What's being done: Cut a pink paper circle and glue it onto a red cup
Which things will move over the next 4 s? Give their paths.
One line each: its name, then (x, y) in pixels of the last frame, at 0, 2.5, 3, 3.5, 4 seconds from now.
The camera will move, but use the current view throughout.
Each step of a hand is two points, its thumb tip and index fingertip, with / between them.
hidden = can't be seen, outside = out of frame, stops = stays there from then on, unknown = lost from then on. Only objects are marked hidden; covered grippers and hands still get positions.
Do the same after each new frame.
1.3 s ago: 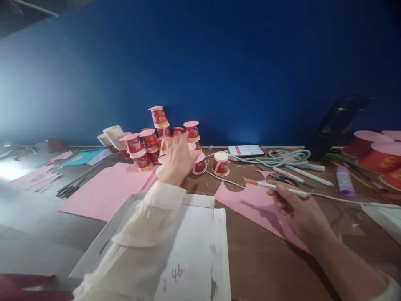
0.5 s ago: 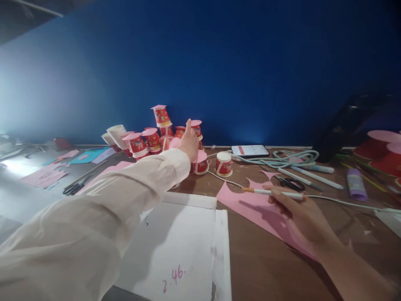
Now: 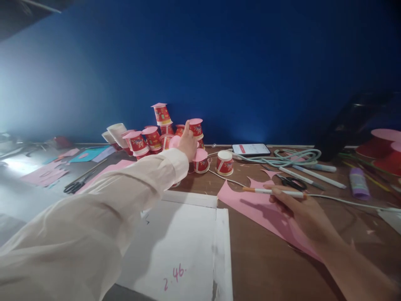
white pen with orange ends: (274, 192) hidden (283, 191) (280, 192) (278, 193)
red cup with pink paper lid: (178, 146) (123, 164) (123, 158) stops
left hand: (197, 150)/(197, 147) (131, 176)/(129, 177) (131, 173)/(128, 171) (149, 150)/(144, 150) (177, 144)/(160, 139)

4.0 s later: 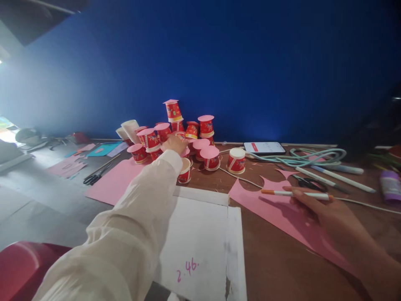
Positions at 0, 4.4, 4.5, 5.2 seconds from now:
white pen with orange ends: (296, 194) (313, 187) (309, 185) (292, 174)
red cup with pink paper lid: (178, 138) (165, 158) stops
left hand: (188, 141)/(171, 135) (253, 170)/(255, 158) (256, 174)/(257, 164) (253, 179)/(258, 174)
right hand: (290, 190)/(287, 192) (303, 183)/(297, 189) unknown

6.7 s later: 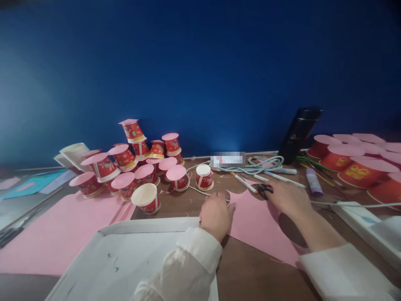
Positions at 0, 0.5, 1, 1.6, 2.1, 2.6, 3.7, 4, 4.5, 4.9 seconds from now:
black-handled scissors: (261, 189) (278, 177) (282, 177) (283, 179) (285, 183) (240, 203) (232, 199) stops
pink paper sheet with curved cutouts: (258, 222) (258, 222) (261, 222) (256, 206) (236, 173) (207, 163) (215, 164) (215, 166) stops
left hand: (231, 204)/(225, 200) (237, 212)/(230, 203) (235, 209)/(234, 212) (231, 197)/(227, 201) (215, 181)/(213, 188) (195, 172)/(193, 178) (205, 174)/(200, 178) (207, 175)/(199, 184) stops
right hand: (265, 188)/(263, 189) (278, 179)/(279, 172) (284, 177)/(284, 176) unknown

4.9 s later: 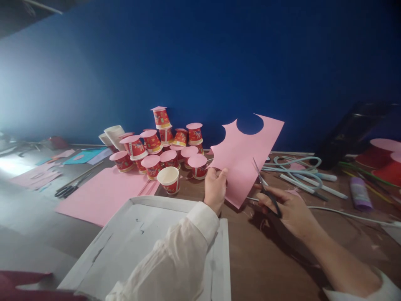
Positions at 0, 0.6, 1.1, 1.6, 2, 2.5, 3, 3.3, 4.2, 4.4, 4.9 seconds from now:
pink paper sheet with curved cutouts: (243, 157) (243, 159) (244, 161) (244, 160) (244, 160) (244, 159) (245, 159) (246, 160) (251, 159) stops
left hand: (227, 167)/(221, 173) (234, 169)/(226, 172) (241, 176)/(231, 171) (241, 176)/(231, 170) (239, 176)/(229, 175) (238, 176)/(226, 176) (240, 175)/(229, 174) (239, 176)/(229, 174) (240, 178)/(227, 177) (239, 177)/(227, 176) (238, 176)/(230, 170)

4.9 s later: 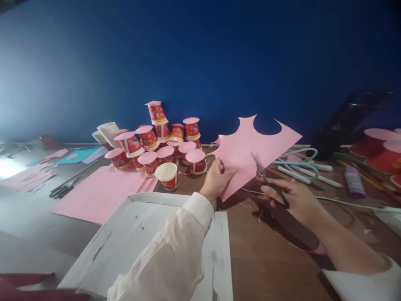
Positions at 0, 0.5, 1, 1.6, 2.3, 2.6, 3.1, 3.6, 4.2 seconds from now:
pink paper sheet with curved cutouts: (252, 152) (251, 153) (254, 154) (257, 154) (260, 155) (259, 155) (260, 157) (262, 159) (262, 159)
right hand: (258, 186)/(254, 183) (258, 186)/(253, 182) (258, 185)/(255, 184) (260, 187)/(256, 184) (261, 193)/(257, 184) (261, 190)/(256, 183) (261, 192)/(257, 185) stops

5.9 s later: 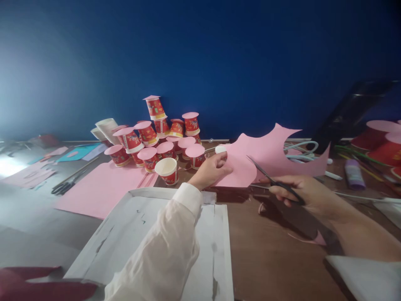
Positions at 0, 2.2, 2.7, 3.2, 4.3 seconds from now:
black-handled scissors: hidden hidden hidden (278, 172) (261, 175)
pink paper sheet with curved cutouts: (266, 156) (258, 160) (260, 160) (262, 151) (250, 152)
left hand: (234, 169)/(233, 156) (238, 174)/(235, 155) (236, 173)/(232, 154) (228, 155)/(226, 140) (251, 164)/(248, 167)

